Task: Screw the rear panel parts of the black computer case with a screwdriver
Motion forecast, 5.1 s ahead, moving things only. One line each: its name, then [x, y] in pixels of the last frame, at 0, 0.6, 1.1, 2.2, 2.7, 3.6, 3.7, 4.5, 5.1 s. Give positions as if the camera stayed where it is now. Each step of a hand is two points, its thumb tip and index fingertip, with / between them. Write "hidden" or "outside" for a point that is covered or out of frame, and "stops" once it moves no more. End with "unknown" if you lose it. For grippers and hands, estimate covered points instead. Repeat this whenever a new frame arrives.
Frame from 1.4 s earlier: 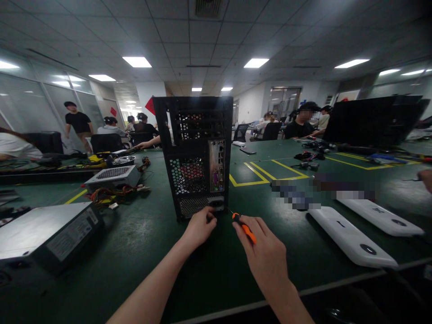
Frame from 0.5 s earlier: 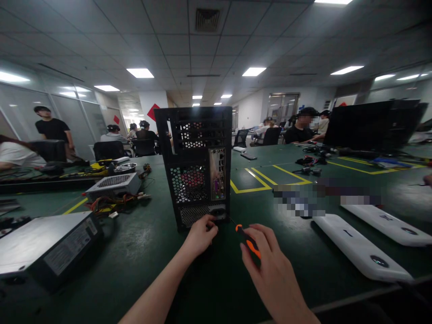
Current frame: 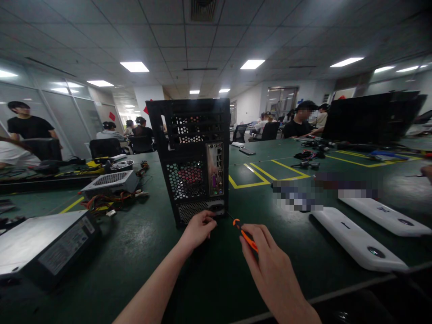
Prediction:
orange and black screwdriver: [244, 232] [245, 230] [248, 239] [259, 246] [246, 246] [239, 240] [238, 239] stops
right hand: [245, 238]/[241, 229] [244, 238]/[242, 227] [253, 244]/[249, 238] [267, 255]/[262, 248] [253, 263]/[241, 247] [245, 256]/[235, 240] [244, 256]/[233, 239] [244, 257]/[231, 241] [243, 258]/[230, 243]

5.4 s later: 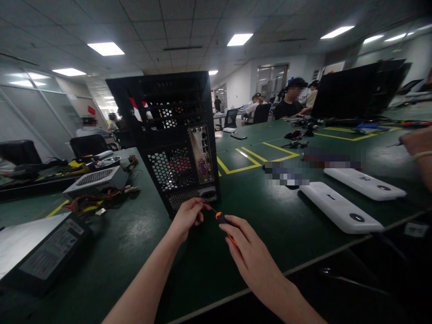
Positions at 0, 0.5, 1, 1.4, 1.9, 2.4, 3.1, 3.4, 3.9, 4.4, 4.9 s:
orange and black screwdriver: [223, 222] [223, 223] [219, 222] [216, 225] [213, 226] [214, 226] [211, 227] [211, 227] [214, 227] stops
right hand: [233, 239]/[219, 226] [232, 240]/[218, 224] [223, 238]/[214, 223] [219, 236]/[211, 223] [220, 242]/[209, 225] [214, 239]/[208, 223] [212, 237]/[208, 225] [214, 241]/[204, 228] [217, 239]/[205, 230] [218, 239]/[208, 228] [218, 234]/[213, 221]

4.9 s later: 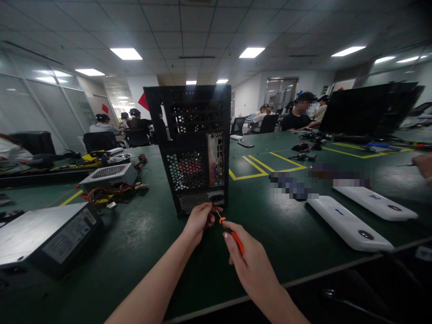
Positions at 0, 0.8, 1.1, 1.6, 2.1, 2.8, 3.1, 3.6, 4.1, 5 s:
orange and black screwdriver: [227, 229] [223, 233] [227, 233] [225, 233] [223, 234] [231, 231] [230, 221] [230, 226] [231, 230] [218, 226]
right hand: [229, 235]/[224, 223] [222, 243]/[220, 222] [222, 230]/[222, 227] [224, 224]/[221, 225] [222, 225]/[221, 227] [227, 221]/[229, 224] [234, 223]/[228, 221] [230, 227]/[228, 226] [232, 235]/[228, 226] [220, 239]/[210, 223]

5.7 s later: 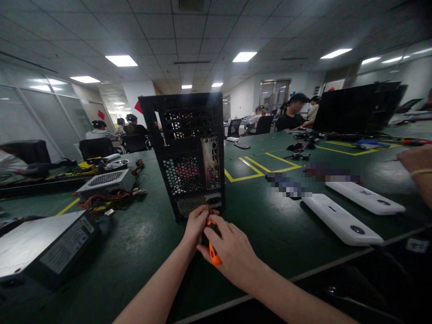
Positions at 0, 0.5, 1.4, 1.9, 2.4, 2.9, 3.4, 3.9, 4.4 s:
orange and black screwdriver: [213, 233] [223, 233] [225, 233] [225, 234] [224, 235] [227, 235] [229, 233] [227, 232] [226, 230]
right hand: [205, 246]/[204, 233] [223, 249]/[224, 245] [227, 242]/[221, 236] [227, 243]/[220, 236] [226, 247]/[220, 239] [228, 246]/[222, 238] [229, 244]/[223, 236] stops

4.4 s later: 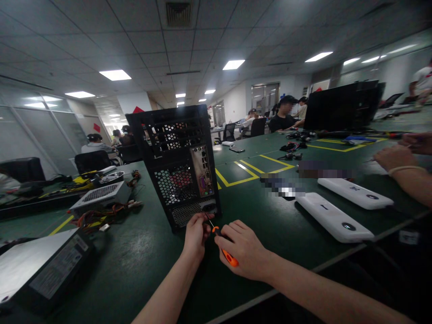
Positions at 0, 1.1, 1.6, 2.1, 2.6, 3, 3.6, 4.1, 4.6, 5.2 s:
orange and black screwdriver: [219, 238] [217, 238] [216, 242] [218, 240] [218, 241] [219, 239] [220, 238] [218, 239] [218, 238] [222, 247]
left hand: [207, 217]/[209, 215] [208, 218]/[210, 217] [207, 218]/[209, 217] [161, 202]/[164, 200] [160, 201]/[169, 201] unknown
right hand: [222, 250]/[216, 244] [216, 256]/[216, 248] [216, 265]/[214, 251] [214, 257]/[214, 246] [219, 259]/[220, 257] [218, 253]/[213, 245] [220, 251]/[216, 242] [219, 249]/[214, 242] [219, 247]/[214, 239] [222, 256]/[218, 249]

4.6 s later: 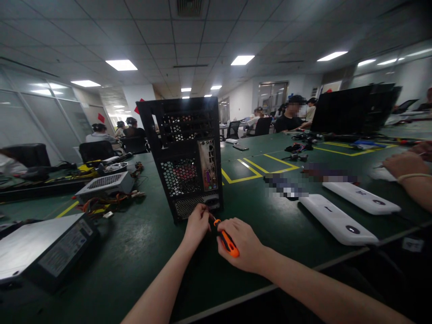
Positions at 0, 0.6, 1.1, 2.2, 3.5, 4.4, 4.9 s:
orange and black screwdriver: [221, 230] [226, 239] [230, 238] [223, 231] stops
right hand: [222, 240]/[218, 231] [226, 248]/[222, 241] [229, 246]/[226, 241] [224, 240]/[219, 233] [216, 249]/[214, 233] [220, 241]/[216, 233] [220, 240]/[217, 234]

